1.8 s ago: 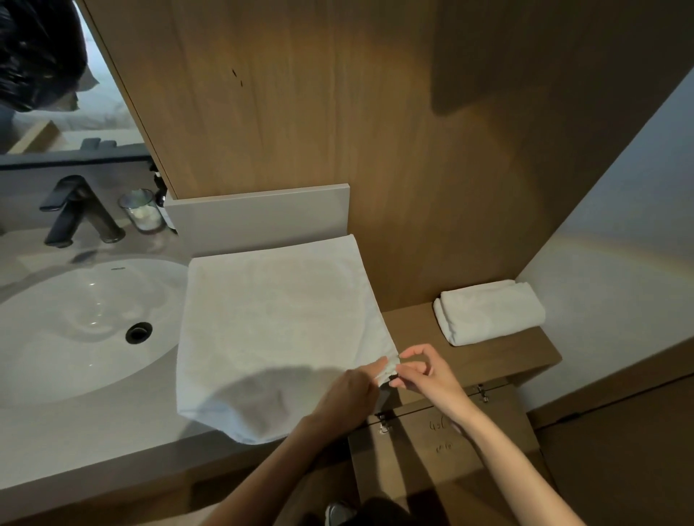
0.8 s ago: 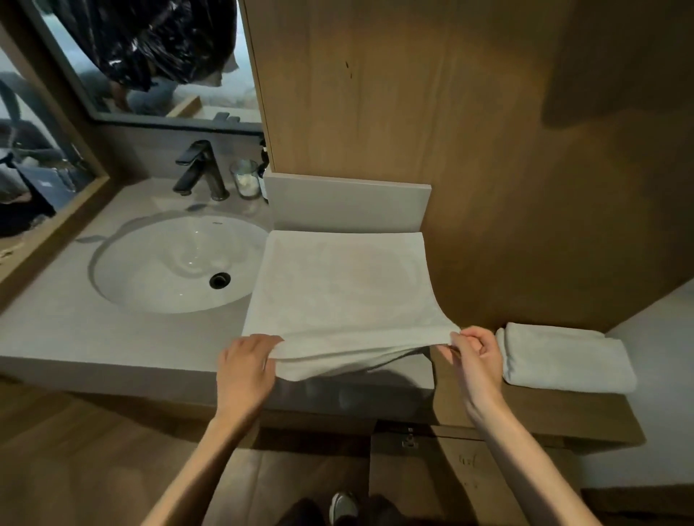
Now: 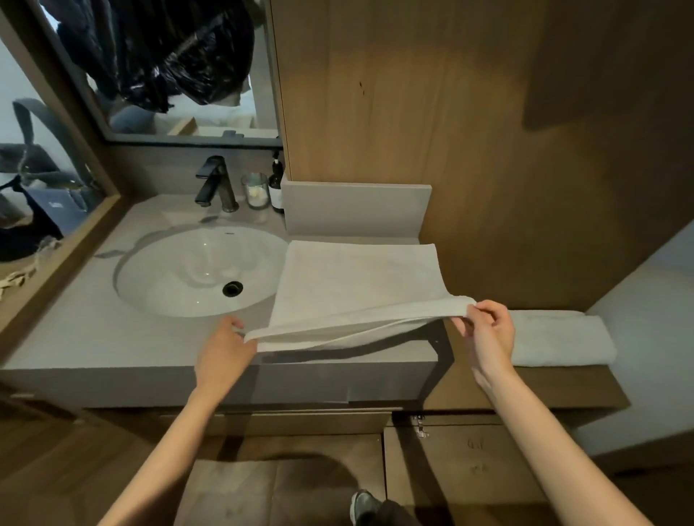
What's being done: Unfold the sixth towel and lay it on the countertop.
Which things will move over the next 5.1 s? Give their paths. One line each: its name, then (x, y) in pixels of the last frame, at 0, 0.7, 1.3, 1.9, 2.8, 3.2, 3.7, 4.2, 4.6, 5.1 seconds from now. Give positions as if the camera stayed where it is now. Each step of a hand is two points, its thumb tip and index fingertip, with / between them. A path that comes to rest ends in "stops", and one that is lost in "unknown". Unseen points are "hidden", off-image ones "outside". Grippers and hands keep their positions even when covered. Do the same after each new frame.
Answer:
white hand towel: (358, 295) (372, 342) (356, 382) (348, 329) (356, 289) (358, 293) (357, 298) (361, 307) (357, 304) (358, 299)
left hand: (255, 337)/(243, 325) (186, 285)/(164, 267) (261, 345)/(273, 325) (280, 266)/(286, 263) (317, 242)/(318, 236) (332, 252)/(327, 239) (345, 277)/(341, 264) (318, 281)/(311, 265) (339, 319)/(334, 297) (343, 303)/(339, 282)
right hand: (468, 308)/(474, 301) (580, 320)/(572, 314) (463, 354)/(463, 347) (432, 278)/(434, 277) (382, 248)/(388, 237) (381, 257)/(383, 245) (363, 284)/(359, 270) (407, 286)/(406, 273) (369, 326)/(370, 302) (375, 305)/(373, 287)

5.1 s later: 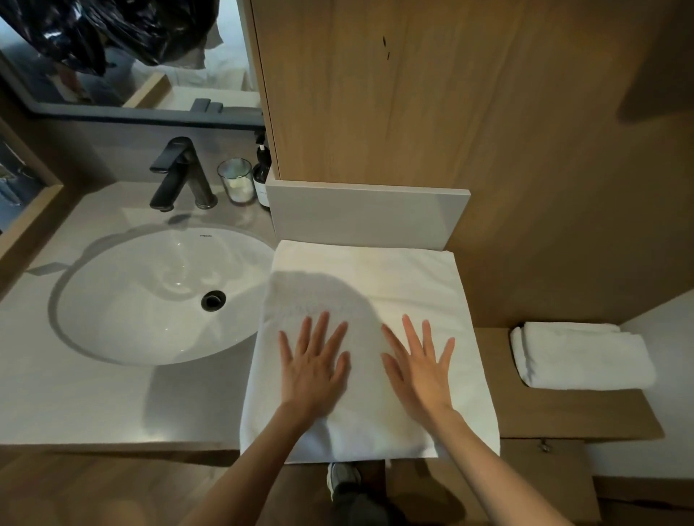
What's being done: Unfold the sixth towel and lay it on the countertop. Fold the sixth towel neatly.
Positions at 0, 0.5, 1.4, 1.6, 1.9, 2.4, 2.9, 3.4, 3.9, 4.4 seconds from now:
white hand towel: (367, 345) (367, 344) (369, 360) (370, 365) (373, 391) (378, 459) outside (359, 498) (361, 383) (363, 342)
left hand: (346, 352)/(342, 320) (338, 357)/(339, 327) (261, 446)/(305, 411) (263, 456)/(298, 413) (296, 475)/(310, 450) outside/(420, 517) (300, 464)/(292, 489) (238, 393)/(221, 376) (238, 269)/(247, 269) (258, 236)/(267, 234)
right hand: (388, 353)/(385, 326) (403, 395)/(402, 359) (468, 456)/(413, 403) (473, 458)/(424, 404) (420, 495)/(411, 425) outside/(437, 523) outside (645, 400)/(631, 383) (508, 298)/(506, 292) (466, 254)/(469, 250)

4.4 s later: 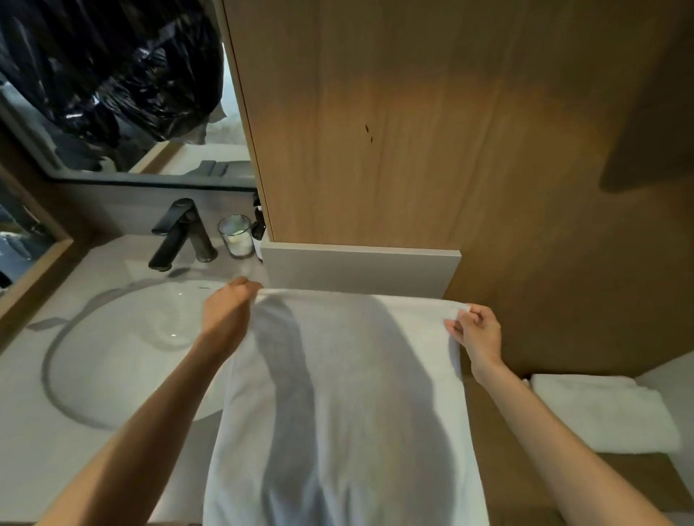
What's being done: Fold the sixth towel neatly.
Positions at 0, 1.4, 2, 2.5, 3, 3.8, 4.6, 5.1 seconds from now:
white hand towel: (352, 410) (351, 433) (353, 437) (351, 435) (352, 430) (352, 431) (352, 431) (350, 402)
left hand: (250, 297)/(259, 294) (244, 355)/(243, 370) (254, 355)/(251, 374) (252, 354)/(256, 363) (254, 342)/(255, 356) (357, 399)/(349, 367) (292, 374)/(292, 333) (281, 338)/(285, 318)
right hand: (459, 314)/(461, 312) (457, 368)/(471, 381) (458, 380)/(457, 377) (462, 380)/(463, 382) (468, 375)/(464, 385) (343, 409)/(352, 372) (416, 386)/(410, 344) (426, 357)/(424, 344)

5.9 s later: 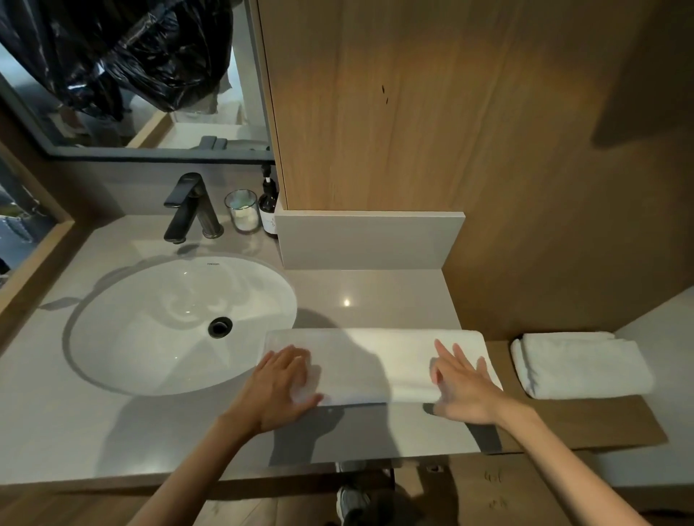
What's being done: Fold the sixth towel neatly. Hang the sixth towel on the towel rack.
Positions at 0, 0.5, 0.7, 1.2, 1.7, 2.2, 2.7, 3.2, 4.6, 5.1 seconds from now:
white hand towel: (377, 367) (375, 366) (374, 367) (370, 370) (372, 376) (467, 195) hidden hidden hidden hidden
left hand: (320, 390)/(314, 366) (358, 357)/(351, 332) (343, 360)/(330, 334) (314, 363)/(301, 332) (352, 369)/(336, 326) (483, 211)/(458, 114) unknown
right hand: (434, 404)/(431, 382) (365, 357)/(369, 331) (398, 361)/(401, 330) (439, 352)/(452, 329) (463, 340)/(466, 324) (478, 55)/(458, 32) unknown

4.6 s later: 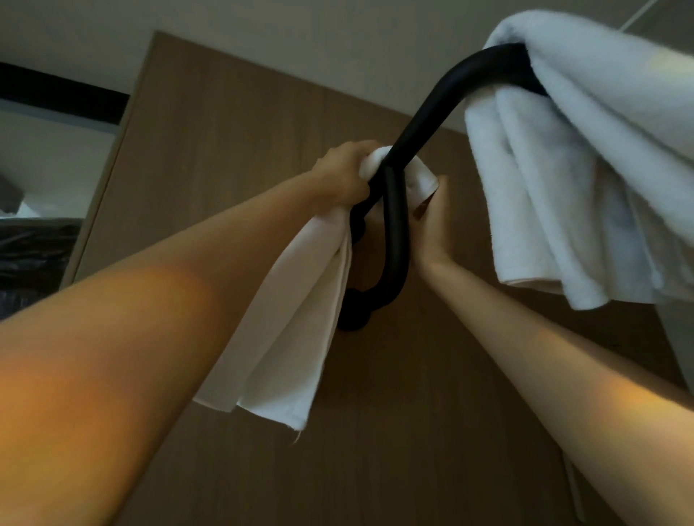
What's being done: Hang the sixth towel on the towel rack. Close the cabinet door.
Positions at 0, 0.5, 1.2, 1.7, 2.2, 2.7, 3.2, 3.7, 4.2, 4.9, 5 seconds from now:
white hand towel: (309, 293) (349, 259) (380, 232) (373, 225) (360, 227) hidden hidden hidden hidden hidden hidden
left hand: (374, 186)/(387, 162) (354, 181)/(374, 206) (375, 187)/(367, 189) (384, 265)/(363, 231) outside/(345, 398) unknown
right hand: (419, 176)/(409, 186) (394, 231)/(415, 203) (398, 298)/(428, 271) (422, 346)/(436, 297) outside unknown

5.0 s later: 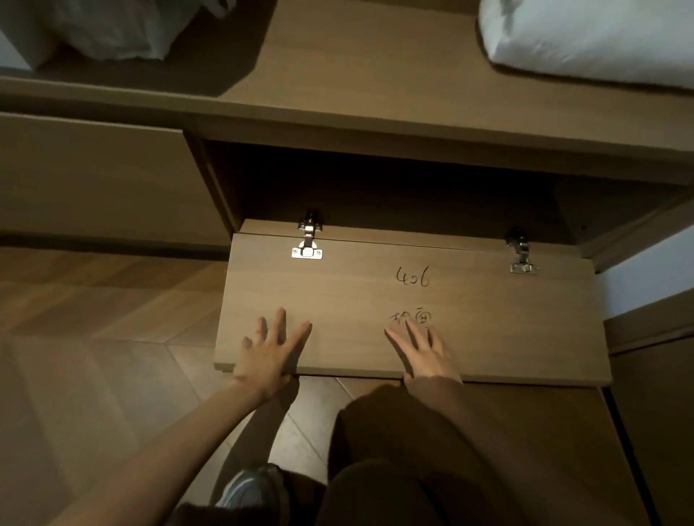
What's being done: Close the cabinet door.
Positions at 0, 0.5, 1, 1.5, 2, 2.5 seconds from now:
wooden drop-down cabinet door: (412, 308) (414, 309) (440, 294) (469, 235) (455, 205) (455, 199)
left hand: (295, 370)/(307, 316) (264, 380)/(306, 323) (254, 333)/(303, 292) (256, 211)/(304, 115) (261, 150)/(289, 72) (245, 166)/(276, 100)
right hand: (412, 370)/(388, 321) (417, 368)/(377, 317) (434, 344)/(392, 299) (458, 246)/(447, 142) (453, 172)/(461, 99) (456, 189)/(462, 131)

